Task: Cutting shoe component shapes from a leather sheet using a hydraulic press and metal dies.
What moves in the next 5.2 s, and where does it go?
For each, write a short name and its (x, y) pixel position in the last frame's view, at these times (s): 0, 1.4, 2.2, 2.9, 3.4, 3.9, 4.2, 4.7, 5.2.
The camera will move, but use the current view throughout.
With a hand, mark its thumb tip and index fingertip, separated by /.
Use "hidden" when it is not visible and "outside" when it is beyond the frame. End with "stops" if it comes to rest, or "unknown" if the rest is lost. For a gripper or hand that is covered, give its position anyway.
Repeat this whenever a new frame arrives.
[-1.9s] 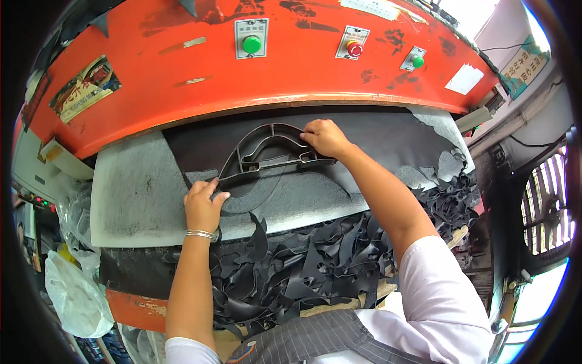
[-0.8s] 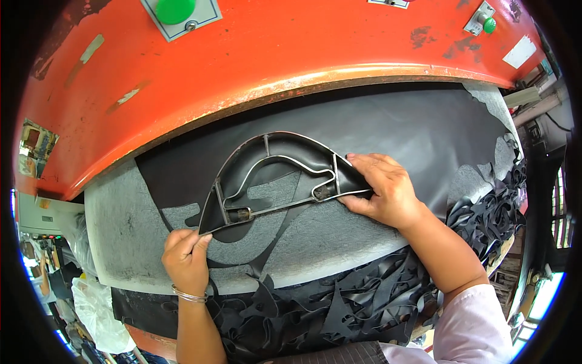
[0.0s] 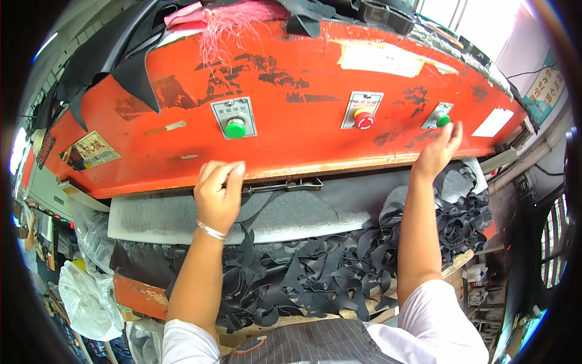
curved metal cutting die: (282, 186) (282, 186) (274, 190) (380, 150) (360, 186) (357, 186) (356, 192) (355, 191) (398, 223)
left hand: (241, 173)/(239, 168) (256, 266)/(252, 262) (239, 191)/(243, 175) (373, 229)/(356, 200) (370, 239)/(362, 227) (326, 203)/(321, 193) (327, 206)/(322, 196) (322, 205)/(318, 192) (274, 197)/(272, 193)
right hand: (445, 128)/(452, 123) (294, 328)/(290, 313) (261, 272)/(261, 258) (375, 193)/(379, 151) (369, 218)/(359, 191) (383, 202)/(385, 187) (384, 207)/(389, 195) (385, 209)/(390, 187) (454, 136)/(470, 129)

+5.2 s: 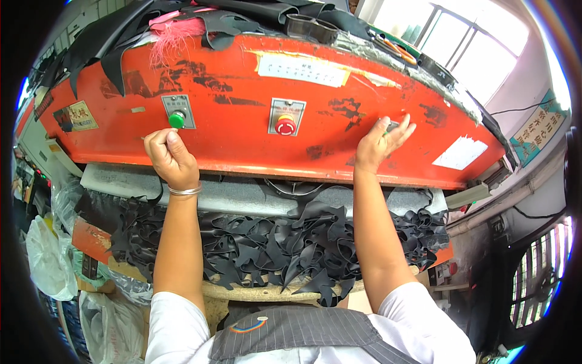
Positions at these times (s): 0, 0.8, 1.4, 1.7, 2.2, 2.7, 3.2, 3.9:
curved metal cutting die: (294, 187) (290, 175) (288, 168) (314, 135) (328, 146) (332, 140) (330, 141) hidden
left hand: (174, 128)/(177, 128) (272, 298)/(266, 295) (275, 205)/(271, 196) (273, 197)/(271, 182) (282, 173)/(278, 158) (278, 166)/(278, 162) (278, 167)/(277, 163) (205, 101)/(196, 114)
right hand: (384, 118)/(409, 117) (301, 303)/(304, 291) (267, 181)/(263, 178) (290, 140)/(289, 136) (344, 151)/(344, 150) (345, 177)/(353, 155) (345, 177)/(353, 159) (374, 127)/(384, 129)

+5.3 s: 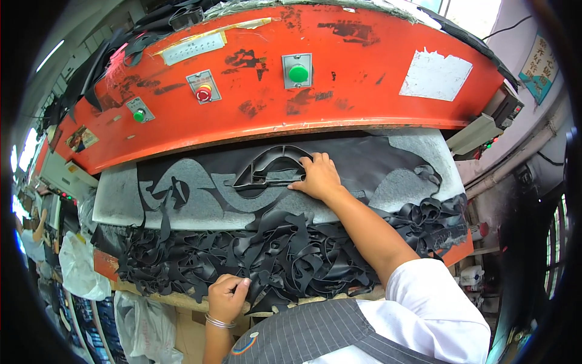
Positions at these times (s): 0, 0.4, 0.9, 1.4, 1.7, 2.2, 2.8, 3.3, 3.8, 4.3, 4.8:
curved metal cutting die: (276, 168) (257, 215) (249, 326) (250, 346) (290, 271) (255, 315) (305, 246) (352, 158) (353, 163) (353, 165) (349, 165)
bunch of cut black leather pieces: hidden hidden (226, 326) outside outside hidden hidden hidden hidden hidden hidden
left hand: (246, 281)/(245, 283) (187, 268)/(203, 262) (224, 337)/(240, 333) outside outside outside outside/(172, 363) (318, 212)/(310, 203) (335, 192)/(332, 185) (336, 192)/(334, 185) (331, 193)/(327, 183)
right hand: (294, 187)/(303, 157) (295, 203)/(286, 185) (256, 336)/(248, 341) (251, 328)/(228, 336) (298, 254)/(270, 257) (233, 329)/(247, 314) (326, 297)/(317, 270) (380, 185)/(369, 168) (382, 182)/(378, 161) (380, 180)/(380, 161) (378, 183)/(375, 160)

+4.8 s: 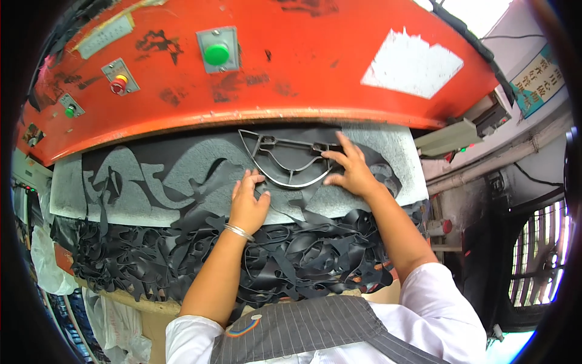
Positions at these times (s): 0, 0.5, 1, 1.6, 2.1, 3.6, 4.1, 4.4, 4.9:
curved metal cutting die: (291, 158) (293, 176) (293, 176) (293, 176) (294, 160) (321, 143) (297, 157) (267, 215) (287, 187)
left hand: (265, 193)/(262, 181) (78, 164)/(68, 161) (155, 266)/(158, 264) (265, 308)/(259, 304) (283, 204)/(284, 188) (274, 160)/(272, 152) (288, 177)/(274, 156) (316, 189)/(291, 156) (212, 219)/(210, 214)
right hand: (326, 183)/(325, 155) (206, 154)/(230, 127) (257, 294)/(269, 275) (300, 314)/(299, 301) (260, 168)/(255, 163) (344, 165)/(354, 140) (341, 194)/(344, 170) (319, 239)/(311, 205) (345, 218)/(348, 187)

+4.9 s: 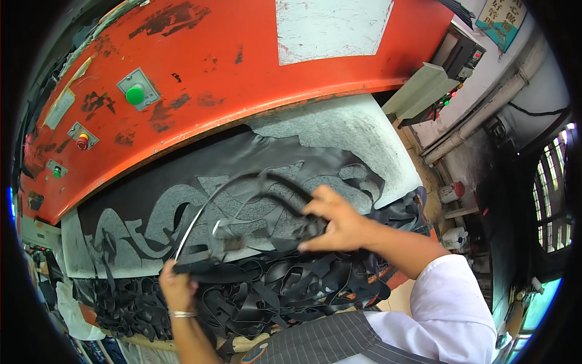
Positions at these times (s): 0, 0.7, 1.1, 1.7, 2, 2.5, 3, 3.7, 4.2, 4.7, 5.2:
curved metal cutting die: (247, 223) (272, 162) (278, 158) (278, 158) (280, 158) (279, 158) (279, 160) (252, 167) (221, 168) (213, 171) (215, 167)
left hand: (188, 268)/(187, 262) (225, 207)/(217, 194) (226, 194)/(220, 190) (225, 194)/(221, 191) (226, 194)/(222, 189) (225, 195)/(222, 190) (228, 197)/(223, 193) (199, 189)/(196, 187) (178, 183)/(175, 180) (170, 182)/(166, 179) (172, 183)/(168, 179)
right hand: (307, 249)/(304, 213) (313, 182)/(307, 151) (325, 175)/(320, 141) (325, 177)/(321, 141) (325, 177)/(321, 141) (327, 177)/(322, 141) (328, 180)/(325, 145) (300, 193)/(294, 161) (259, 197)/(253, 165) (261, 203)/(251, 170) (261, 202)/(251, 169)

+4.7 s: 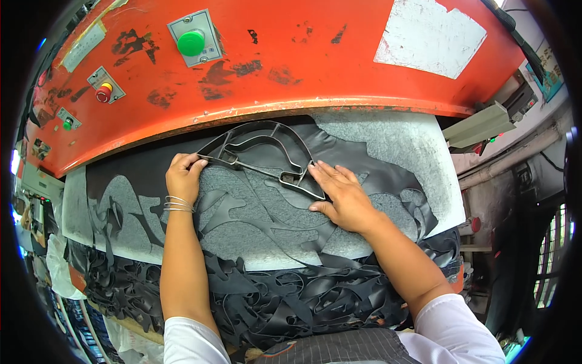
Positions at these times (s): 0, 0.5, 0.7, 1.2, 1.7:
curved metal cutting die: (264, 159) (265, 156) (268, 158) (256, 159) (294, 327)
left hand: (204, 161)/(199, 156) (205, 163)/(201, 157) (205, 169)/(199, 163) (209, 173)/(205, 165) (200, 186)/(201, 172)
right hand: (313, 208)/(312, 168) (314, 206)/(311, 167) (307, 213)/(310, 167) (289, 197)/(300, 178) (332, 348)/(342, 337)

